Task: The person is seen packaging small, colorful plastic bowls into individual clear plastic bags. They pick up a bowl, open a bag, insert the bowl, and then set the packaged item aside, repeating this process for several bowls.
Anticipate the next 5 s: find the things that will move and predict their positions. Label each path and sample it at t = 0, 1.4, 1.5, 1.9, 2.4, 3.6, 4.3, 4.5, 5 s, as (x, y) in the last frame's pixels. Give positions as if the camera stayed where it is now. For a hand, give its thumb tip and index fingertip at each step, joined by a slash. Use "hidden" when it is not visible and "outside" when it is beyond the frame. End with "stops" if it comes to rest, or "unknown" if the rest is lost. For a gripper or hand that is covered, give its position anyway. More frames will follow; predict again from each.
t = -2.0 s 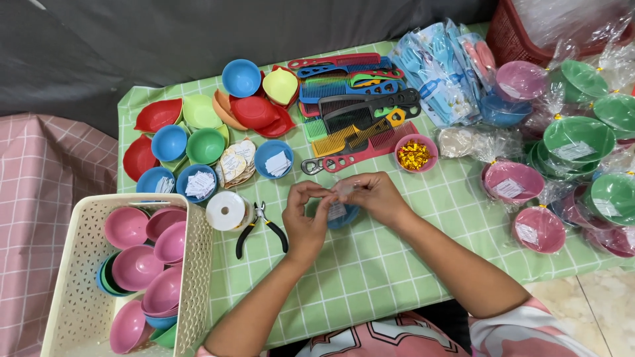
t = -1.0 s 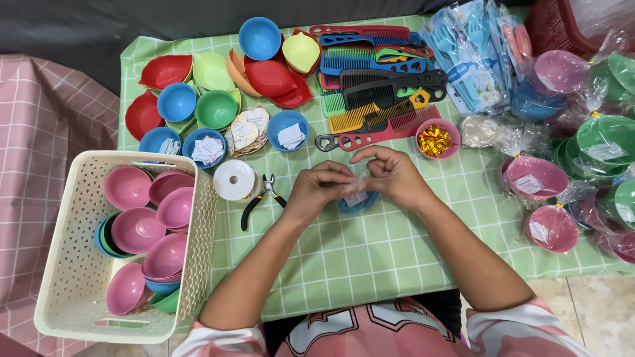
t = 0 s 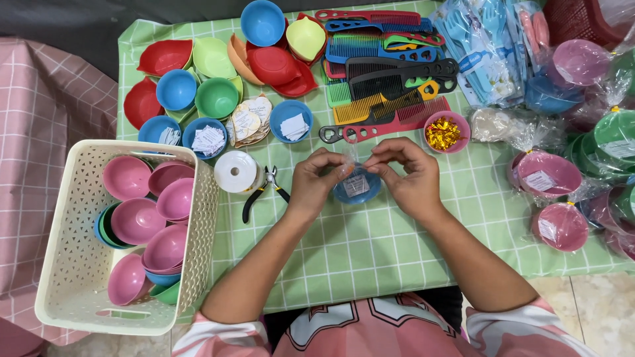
left hand: (352, 169)/(351, 161) (355, 167)/(350, 154) (355, 166)/(349, 158) (356, 168)/(352, 165) (356, 169)/(327, 150) (356, 164)/(360, 159) (359, 168)/(364, 158) (353, 164)/(362, 160) (359, 176)/(352, 163)
right hand: (369, 165)/(373, 149) (358, 166)/(359, 158) (357, 167)/(357, 160) (355, 171)/(353, 163) (350, 172)/(347, 168) (364, 157)/(365, 156) (367, 156)/(370, 157) (366, 161)/(369, 164) (365, 177)/(370, 179)

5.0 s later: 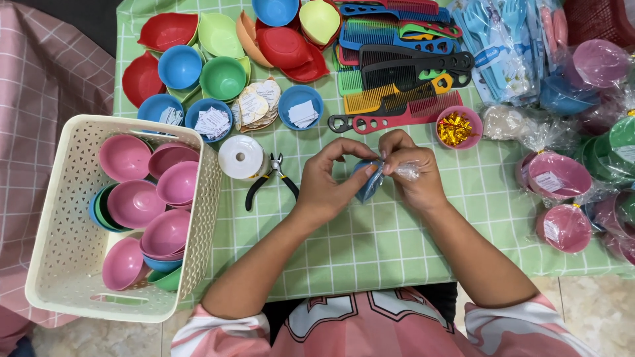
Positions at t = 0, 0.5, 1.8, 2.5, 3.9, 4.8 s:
left hand: (375, 168)/(368, 155) (365, 169)/(353, 148) (368, 160)/(366, 152) (369, 161)/(371, 153) (369, 158)/(373, 153) (369, 155)/(371, 152)
right hand: (378, 169)/(384, 173) (369, 177)/(368, 180) (368, 157)/(368, 155) (366, 159)/(369, 159) (371, 153)/(376, 148) (369, 157)/(376, 153)

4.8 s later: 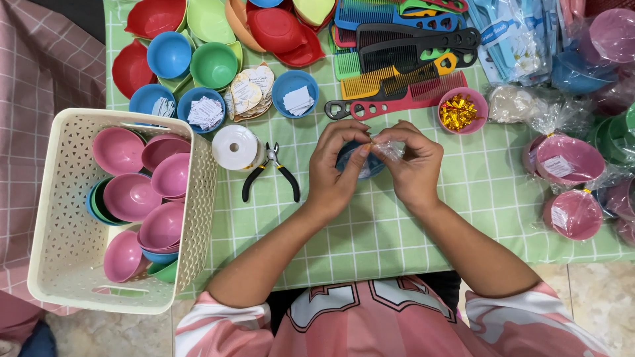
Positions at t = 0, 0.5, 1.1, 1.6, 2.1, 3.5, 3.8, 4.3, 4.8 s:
blue bowl in clear plastic bag: (362, 162) (365, 162) (367, 163) (362, 169) (374, 160) (371, 162) (379, 161) (383, 158) (378, 161)
gold twist tie: (373, 144) (376, 146) (373, 144) (369, 142) (382, 131) (378, 144) (379, 142) (382, 138) (384, 134)
left hand: (364, 143)/(366, 139) (367, 145)/(368, 145) (364, 143)/(367, 143) (361, 143)/(356, 134) (363, 148)/(377, 134) (362, 146)/(372, 148) (374, 146)/(379, 150) (379, 144)/(386, 138) (371, 151)/(373, 130)
right hand: (365, 145)/(372, 140) (366, 146)/(375, 144) (368, 145)/(378, 147) (367, 141)/(376, 144) (383, 132)/(391, 130) (378, 139)/(384, 141) (380, 136)/(386, 136) (392, 131)/(394, 128) (394, 124)/(393, 120)

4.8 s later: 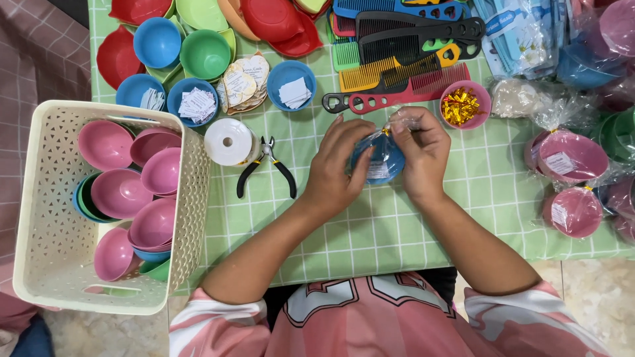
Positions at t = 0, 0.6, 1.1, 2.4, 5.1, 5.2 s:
blue bowl in clear plastic bag: (378, 159) (373, 153) (360, 170) (361, 148) outside outside
gold twist tie: (385, 131) hidden hidden (340, 129) hidden hidden
left hand: (370, 148)/(374, 128) (369, 150)/(373, 124) (353, 133)/(351, 133) (324, 119)/(323, 116) (365, 165)/(366, 129) (367, 169)/(362, 121)
right hand: (395, 120)/(394, 117) (383, 127)/(400, 100) (360, 145)/(379, 102) (344, 178)/(355, 113) (622, 70)/outside (558, 82)/(612, 44)

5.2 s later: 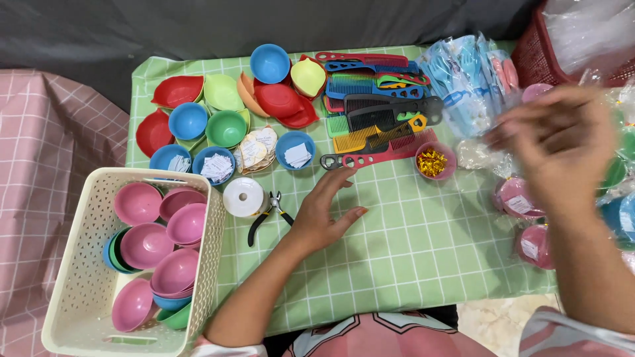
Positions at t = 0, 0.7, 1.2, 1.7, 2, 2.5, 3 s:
clear plastic bag: (491, 134) (357, 226) (372, 236) (381, 241) (368, 255) (353, 221) (357, 217)
left hand: (361, 210)/(355, 173) (346, 191)/(341, 177) (351, 195)/(342, 197) (355, 202)/(345, 212) (343, 199)/(337, 212) (332, 177)/(334, 173) (143, 256)/(145, 249)
right hand: (488, 141)/(513, 118) (362, 185)/(361, 177) (364, 187)/(360, 185) (379, 194)/(378, 199) (368, 196)/(366, 201) (366, 191)/(365, 192) (369, 184)/(369, 186)

